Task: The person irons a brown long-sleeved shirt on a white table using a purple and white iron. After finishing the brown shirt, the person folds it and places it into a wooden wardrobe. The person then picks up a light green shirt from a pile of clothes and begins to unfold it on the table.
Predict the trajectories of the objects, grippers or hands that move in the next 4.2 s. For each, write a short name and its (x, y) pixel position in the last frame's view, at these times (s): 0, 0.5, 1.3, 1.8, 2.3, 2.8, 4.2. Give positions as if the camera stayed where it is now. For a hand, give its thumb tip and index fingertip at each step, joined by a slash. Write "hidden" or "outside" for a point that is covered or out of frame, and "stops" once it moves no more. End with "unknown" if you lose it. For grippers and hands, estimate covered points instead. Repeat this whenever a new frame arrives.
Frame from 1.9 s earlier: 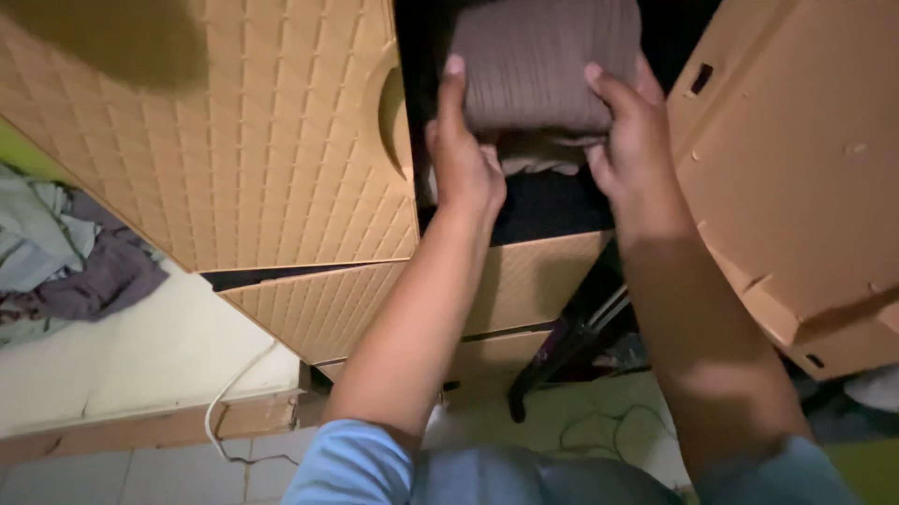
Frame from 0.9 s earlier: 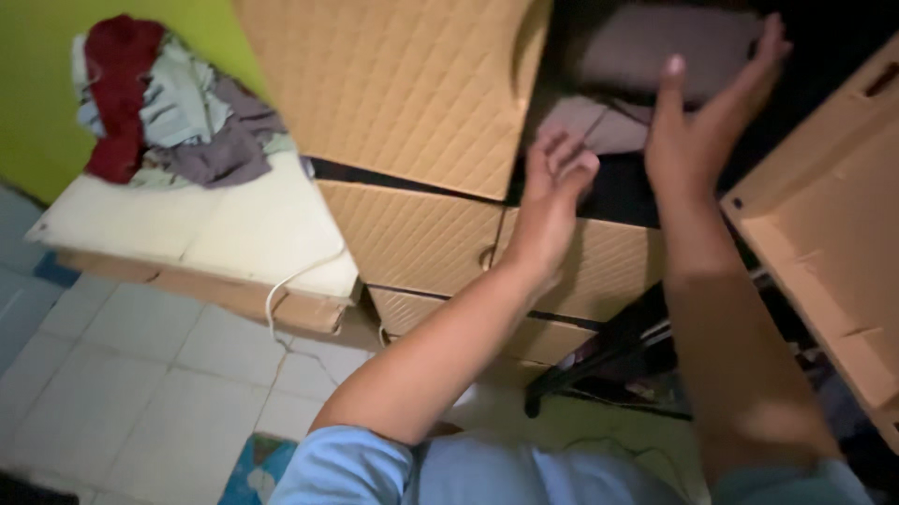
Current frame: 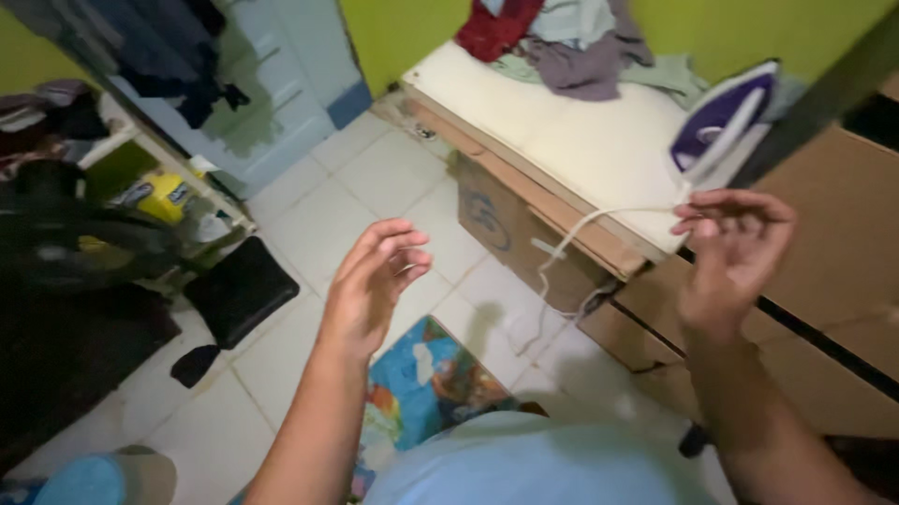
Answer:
light green striped shirt: (573, 18) (573, 18) (573, 18) (573, 18) outside outside (848, 233)
red patterned garment: (500, 24) (500, 24) (500, 24) (500, 24) (603, 68) (569, 123) (653, 23)
left hand: (391, 244)/(408, 229) (406, 200)/(424, 194) (523, 166)/(534, 166) (553, 79)/(558, 95) (605, 64)/(600, 73) (664, 8)/(680, 24) (667, 53)/(666, 50)
right hand: (708, 223)/(740, 208) (692, 248)/(706, 241) (647, 243)/(643, 245) (641, 210)/(630, 218) (626, 158)/(633, 152) (577, 200)/(604, 195) (730, 226)/(736, 224)

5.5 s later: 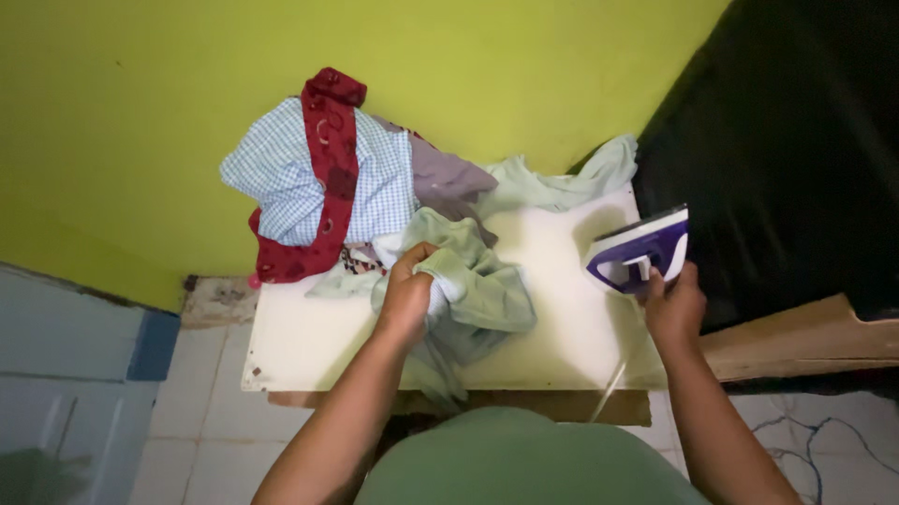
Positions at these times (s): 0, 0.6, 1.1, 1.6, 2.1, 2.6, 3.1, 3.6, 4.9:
light green striped shirt: (466, 292) (460, 297) (443, 280) (507, 279) (459, 240) (358, 253) (439, 383) (443, 247) (451, 263)
purple and white iron: (642, 255) (635, 233) (605, 240) stops
left hand: (436, 279)/(448, 266) (445, 282)/(451, 270) (501, 314)/(499, 276) (325, 233)/(333, 212) outside/(21, 172) outside outside (248, 148)/(180, 131) (409, 343)/(388, 303)
right hand: (653, 270)/(666, 268) (644, 252)/(659, 245) (524, 313)/(515, 275) (648, 268)/(655, 242) (735, 155)/(733, 143) (632, 219)/(619, 196) (657, 159)/(654, 124) (561, 67)/(587, 3) (550, 323)/(542, 299)

